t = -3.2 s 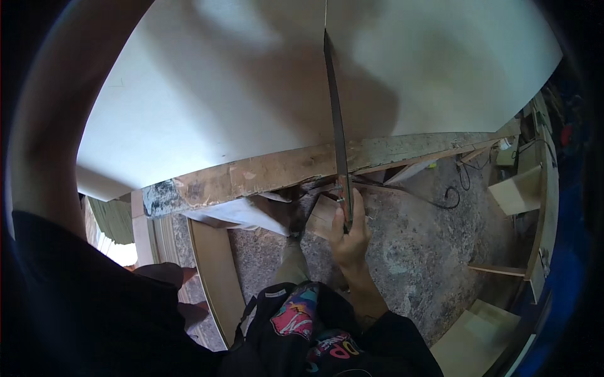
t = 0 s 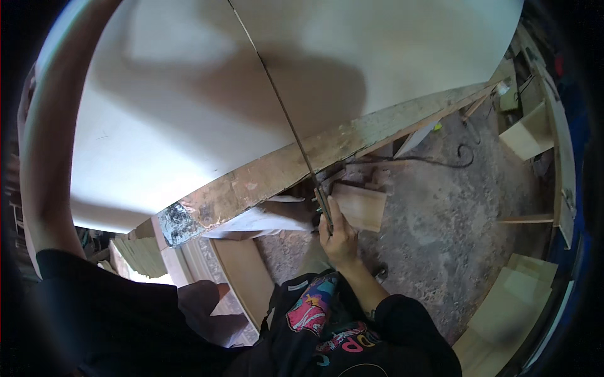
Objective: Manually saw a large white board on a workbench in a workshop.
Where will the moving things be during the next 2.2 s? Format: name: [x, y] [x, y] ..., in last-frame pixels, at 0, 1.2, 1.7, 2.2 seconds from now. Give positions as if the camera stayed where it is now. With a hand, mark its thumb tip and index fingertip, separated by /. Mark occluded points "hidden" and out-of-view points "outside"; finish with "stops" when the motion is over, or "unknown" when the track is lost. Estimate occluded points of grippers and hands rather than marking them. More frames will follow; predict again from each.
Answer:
hand saw with wooden handle: [304, 156] [324, 177] [315, 194] [337, 231]
large white board: [269, 66] [269, 66] [272, 77] [276, 90]
left hand: outside [170, 3]/outside unknown
right hand: [316, 218]/[324, 197] [345, 233]/[354, 199] [351, 254]/[357, 226] [375, 288]/[381, 256]

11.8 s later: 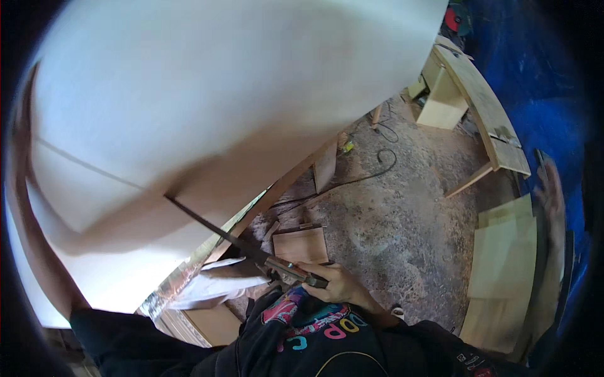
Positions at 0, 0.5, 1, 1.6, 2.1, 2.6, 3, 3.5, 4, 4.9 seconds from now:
hand saw with wooden handle: [247, 248] [236, 238] [187, 253] [196, 290] [234, 307] [253, 301] [252, 312] [230, 289] [224, 264] [240, 244]
large white board: hidden hidden hidden [171, 171] [232, 197] [280, 209] [286, 232] [275, 235] [278, 238] [274, 233]
right hand: [302, 287]/[296, 262] [274, 280]/[272, 256] [211, 297]/[214, 275] [206, 340]/[216, 323] [221, 354]/[241, 344] [229, 344]/[248, 341] [224, 342]/[244, 342] [199, 324]/[223, 316] [186, 290]/[209, 280] [206, 277]/[226, 265]

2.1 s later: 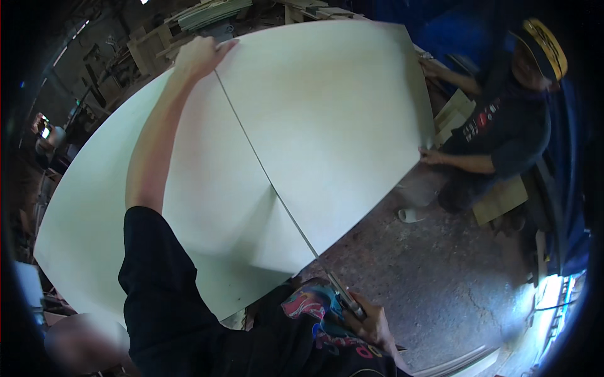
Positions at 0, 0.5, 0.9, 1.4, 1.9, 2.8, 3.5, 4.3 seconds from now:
hand saw with wooden handle: [319, 261] [325, 254] [329, 269] [301, 253] [282, 232] [280, 215] [277, 237] [283, 223]
large white board: [260, 165] [288, 177] [299, 200] [292, 209] [295, 211] [288, 211] [279, 218] [287, 214]
left hand: [236, 42]/[210, 54] [279, 94]/[266, 102] [302, 131]/[295, 123] [290, 116]/[287, 116] [295, 110]/[289, 110] stops
right hand: [343, 315]/[349, 292] [339, 304]/[350, 289] [332, 309]/[346, 295] [307, 297]/[320, 270] [274, 266]/[287, 243] [275, 256]/[285, 232] [268, 277]/[279, 250] [277, 259]/[288, 242]

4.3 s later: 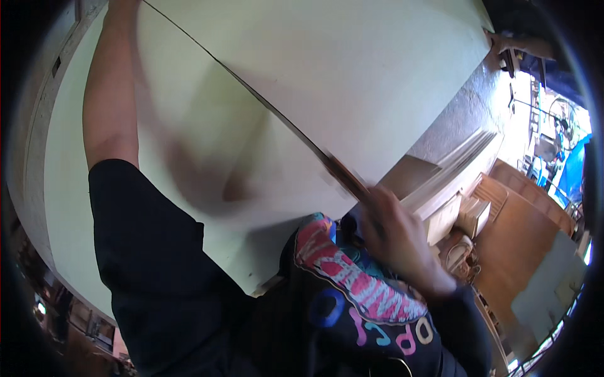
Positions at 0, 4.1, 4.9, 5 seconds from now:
hand saw with wooden handle: [313, 149] [286, 149] [304, 136] [309, 125]
large white board: [255, 94] [259, 111] [253, 128] [253, 128]
left hand: outside outside [194, 71]/[151, 59] unknown
right hand: [363, 224]/[364, 190] [322, 223]/[326, 186] [338, 173]/[347, 148] [341, 167]/[350, 140]

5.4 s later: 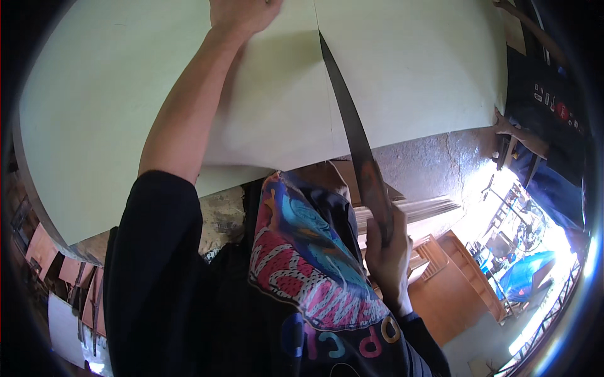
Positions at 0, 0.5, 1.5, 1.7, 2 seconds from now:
hand saw with wooden handle: [359, 146] [357, 141] [345, 53] [355, 132] [346, 69]
right hand: [368, 206]/[382, 183] [365, 188]/[377, 171] [352, 107]/[365, 94] [365, 193]/[380, 171] [352, 123]/[364, 114]

